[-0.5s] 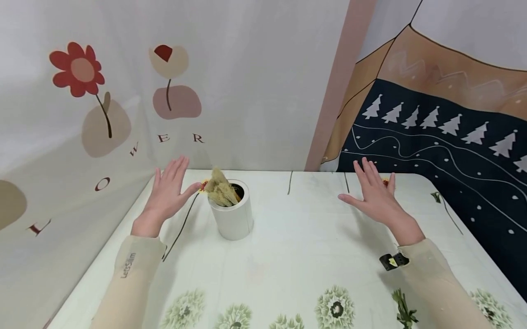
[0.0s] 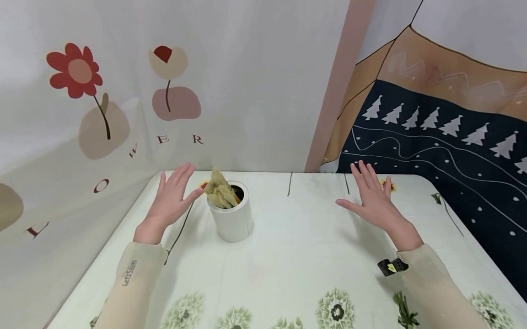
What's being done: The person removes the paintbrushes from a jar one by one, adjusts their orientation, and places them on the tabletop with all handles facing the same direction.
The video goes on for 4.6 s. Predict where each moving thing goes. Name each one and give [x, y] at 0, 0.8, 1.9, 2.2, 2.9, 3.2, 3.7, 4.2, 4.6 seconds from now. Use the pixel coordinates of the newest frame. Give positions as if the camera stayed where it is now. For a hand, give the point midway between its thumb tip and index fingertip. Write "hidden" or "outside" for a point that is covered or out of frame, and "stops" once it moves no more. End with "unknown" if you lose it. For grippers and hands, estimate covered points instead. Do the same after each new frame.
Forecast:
left hand: [191, 178] [200, 187] [211, 197] stops
right hand: [338, 183] [327, 186] [303, 185] [288, 187] [257, 192] [250, 193] [235, 193] [224, 196] [220, 197]

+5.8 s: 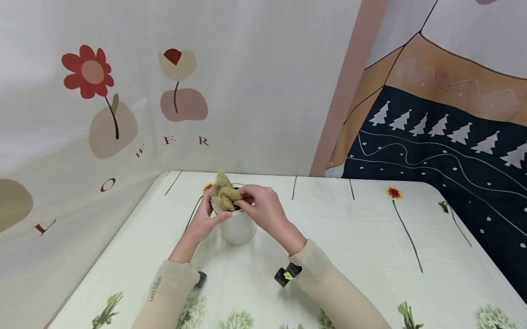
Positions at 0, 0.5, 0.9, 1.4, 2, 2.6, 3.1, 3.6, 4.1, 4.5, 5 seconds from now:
orange-handled paintbrush: [235, 196] [234, 195] [234, 196] [235, 189] [243, 179] [262, 173] [270, 176] [277, 183] [281, 188] [285, 194] [288, 200]
right hand: [228, 200] [226, 195] [222, 189] [225, 181] [239, 166] [260, 158] [269, 163] [277, 168] [280, 171] [283, 174] [285, 179]

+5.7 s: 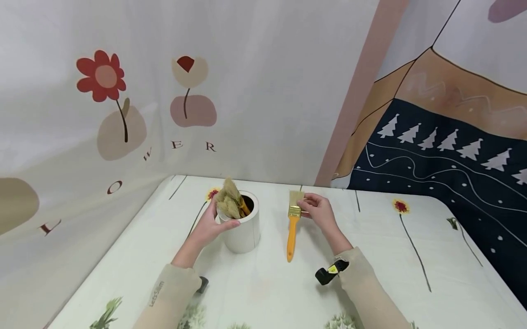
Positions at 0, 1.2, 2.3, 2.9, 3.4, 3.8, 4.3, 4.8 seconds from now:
right hand: [293, 200] [290, 209] [292, 208] [292, 203] [281, 200] [272, 202] [251, 201] [234, 197]

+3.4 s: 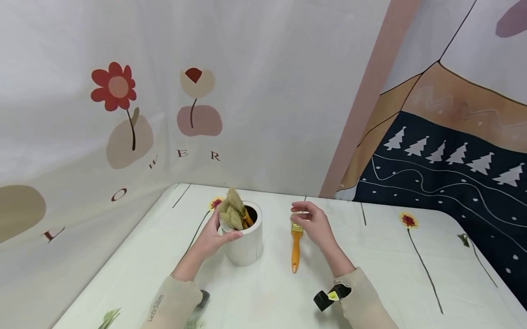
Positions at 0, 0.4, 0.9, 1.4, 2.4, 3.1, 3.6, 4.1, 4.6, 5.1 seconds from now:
orange-handled paintbrush: [242, 211] [242, 211] [242, 211] [242, 211] [239, 206] [247, 198] [256, 194] [268, 191] [280, 195] [290, 199]
right hand: [285, 211] [276, 213] [254, 212] [237, 208] [234, 208] [242, 192] [254, 186] [269, 181] [282, 183] [292, 188]

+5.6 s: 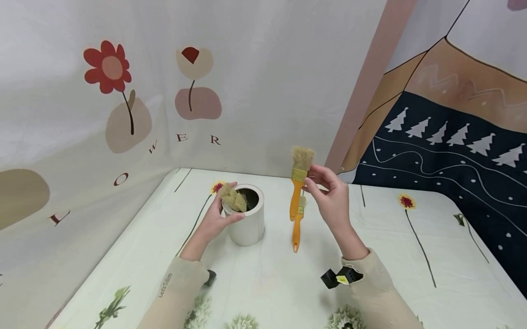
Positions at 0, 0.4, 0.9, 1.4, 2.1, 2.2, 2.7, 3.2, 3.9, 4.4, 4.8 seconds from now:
orange-handled paintbrush: [298, 184] [302, 188] [309, 195] [308, 200] [312, 209] [312, 212] [313, 219] [312, 219] [312, 225] stops
right hand: [300, 174] [305, 178] [309, 183] [310, 188] [313, 196] [312, 198] [310, 208] [309, 209] [310, 205] [301, 199] [293, 195]

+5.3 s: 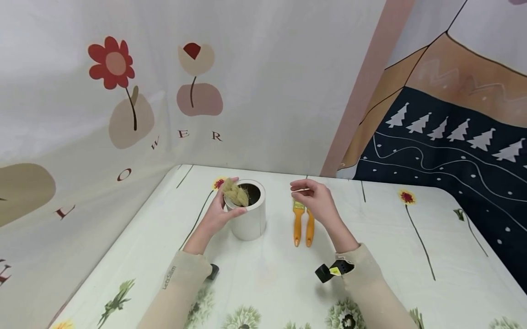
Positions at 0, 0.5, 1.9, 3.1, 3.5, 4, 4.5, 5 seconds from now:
orange-handled paintbrush: hidden hidden hidden [237, 197] [237, 197] [239, 197] [240, 195] [258, 183]
right hand: [285, 190] [278, 191] [255, 195] [229, 201] [230, 202] [233, 203] [233, 195] [259, 170]

